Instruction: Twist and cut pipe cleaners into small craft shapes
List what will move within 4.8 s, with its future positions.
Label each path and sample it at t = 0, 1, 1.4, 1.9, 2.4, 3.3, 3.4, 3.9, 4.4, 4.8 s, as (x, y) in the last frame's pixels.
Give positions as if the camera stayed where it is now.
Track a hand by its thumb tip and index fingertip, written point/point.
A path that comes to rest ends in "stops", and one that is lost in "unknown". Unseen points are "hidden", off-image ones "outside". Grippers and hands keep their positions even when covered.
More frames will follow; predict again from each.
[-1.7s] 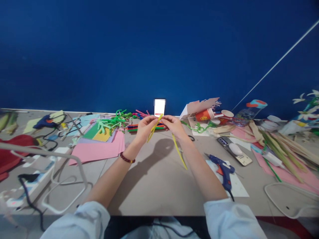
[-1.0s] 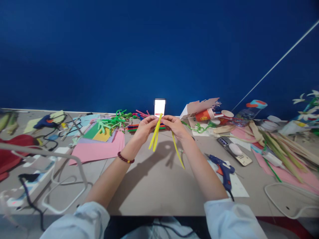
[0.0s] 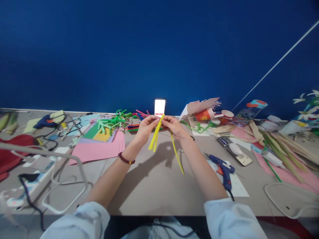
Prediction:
left hand: (160, 120)/(159, 119) (161, 120)/(160, 119) (161, 120)/(160, 120) (162, 120)/(160, 120) (163, 122)/(162, 124) (163, 123)/(163, 126) (163, 123)/(163, 127) (165, 124)/(165, 127) stops

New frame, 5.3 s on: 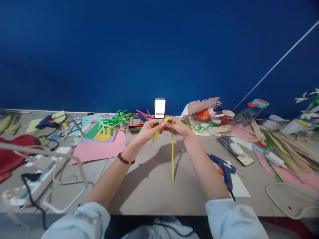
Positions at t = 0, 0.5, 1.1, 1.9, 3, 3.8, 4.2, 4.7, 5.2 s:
yellow pipe cleaner bundle: (165, 121) (161, 120) (159, 119) (154, 119) (159, 119) (157, 123) (158, 127) stops
left hand: (166, 125)/(164, 128) (164, 123)/(161, 121) (162, 121)/(160, 121) (156, 118)/(154, 120) (160, 120)/(157, 119) (155, 126)/(156, 128) (157, 131)/(158, 134) (157, 132)/(158, 135) (158, 132)/(158, 131)
right hand: (165, 125)/(164, 125) (163, 121)/(164, 120) (163, 122)/(162, 119) (167, 122)/(165, 122) (162, 118)/(161, 116) (159, 126)/(161, 127) (161, 130)/(162, 131) stops

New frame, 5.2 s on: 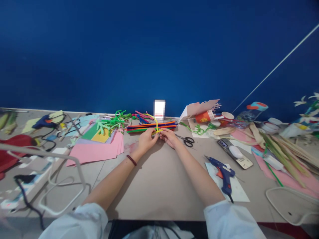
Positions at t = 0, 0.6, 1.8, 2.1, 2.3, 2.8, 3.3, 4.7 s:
yellow pipe cleaner bundle: (157, 129) (158, 130) (158, 130) (157, 130) (157, 129) (158, 135) stops

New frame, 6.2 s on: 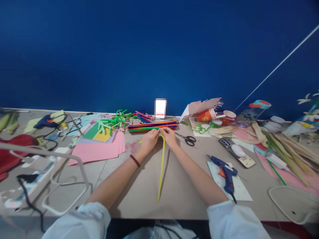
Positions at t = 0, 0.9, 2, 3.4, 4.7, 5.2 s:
yellow pipe cleaner bundle: (162, 136) (160, 136) (158, 135) (159, 135) (158, 131) (161, 133)

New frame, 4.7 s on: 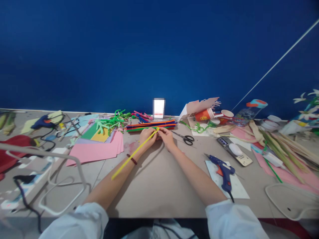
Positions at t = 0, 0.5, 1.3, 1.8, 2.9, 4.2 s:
yellow pipe cleaner bundle: (157, 131) (159, 133) (159, 133) (159, 133) (158, 131) (153, 124)
left hand: (156, 132)/(157, 133) (157, 134)/(158, 135) (157, 134)/(158, 134) (157, 134)/(158, 133) (159, 129)/(157, 129) (151, 124)/(150, 123)

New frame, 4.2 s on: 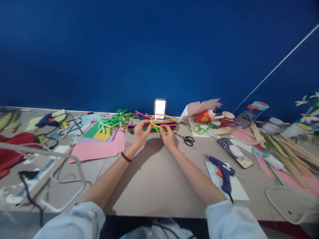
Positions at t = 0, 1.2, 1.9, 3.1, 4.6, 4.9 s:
yellow pipe cleaner bundle: (154, 124) (158, 130) (159, 130) (159, 133) (159, 131) (158, 130)
left hand: (152, 124)/(151, 123) (158, 129)/(157, 130) (158, 130)/(157, 131) (157, 131)/(157, 133) (158, 129)/(157, 131) (158, 129)/(156, 130)

